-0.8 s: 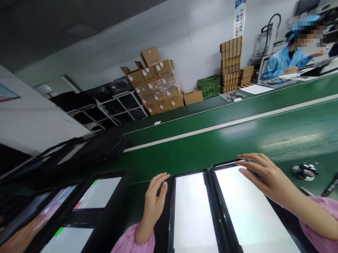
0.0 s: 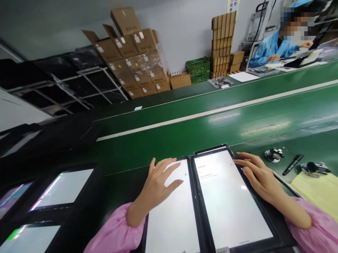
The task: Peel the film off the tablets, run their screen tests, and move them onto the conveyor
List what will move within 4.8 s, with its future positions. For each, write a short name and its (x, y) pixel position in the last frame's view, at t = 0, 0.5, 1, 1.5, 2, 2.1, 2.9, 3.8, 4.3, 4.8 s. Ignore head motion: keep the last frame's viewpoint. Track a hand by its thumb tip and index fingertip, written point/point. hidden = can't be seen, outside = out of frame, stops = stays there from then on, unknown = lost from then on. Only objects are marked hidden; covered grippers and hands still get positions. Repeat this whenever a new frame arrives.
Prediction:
black tray with two tablets: (201, 204) (201, 204) (194, 165) (189, 138) (187, 135) (187, 135) (199, 133) stops
clear protective film: (230, 195) (230, 195) (230, 195) (209, 133) (201, 130) (201, 130) (211, 129) stops
clear protective film: (172, 209) (172, 209) (172, 209) (169, 141) (174, 136) (175, 136) (187, 135) stops
clear protective film: hidden hidden hidden (228, 188) (228, 188) (228, 188) (228, 188) hidden hidden (231, 196)
left hand: (179, 178)/(180, 165) (175, 189)/(178, 172) unknown
right hand: (243, 165)/(230, 162) (254, 161)/(246, 156) unknown

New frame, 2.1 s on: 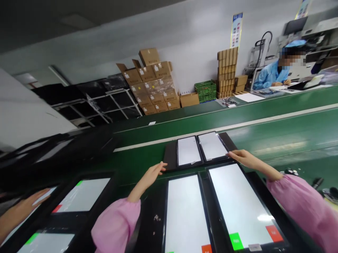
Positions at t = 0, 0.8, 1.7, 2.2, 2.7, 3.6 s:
black tray with two tablets: (200, 150) (210, 149) stops
clear protective film: (213, 146) (222, 146) stops
clear protective film: (189, 151) (199, 151) stops
clear protective film: (242, 204) (242, 204) hidden hidden (249, 213) (227, 170)
left hand: (165, 160)/(166, 165) (175, 175)/(175, 181) unknown
right hand: (224, 151)/(225, 155) (231, 165)/(233, 170) (239, 158)/(236, 170) (245, 166)/(240, 170) outside (237, 161)/(239, 164)

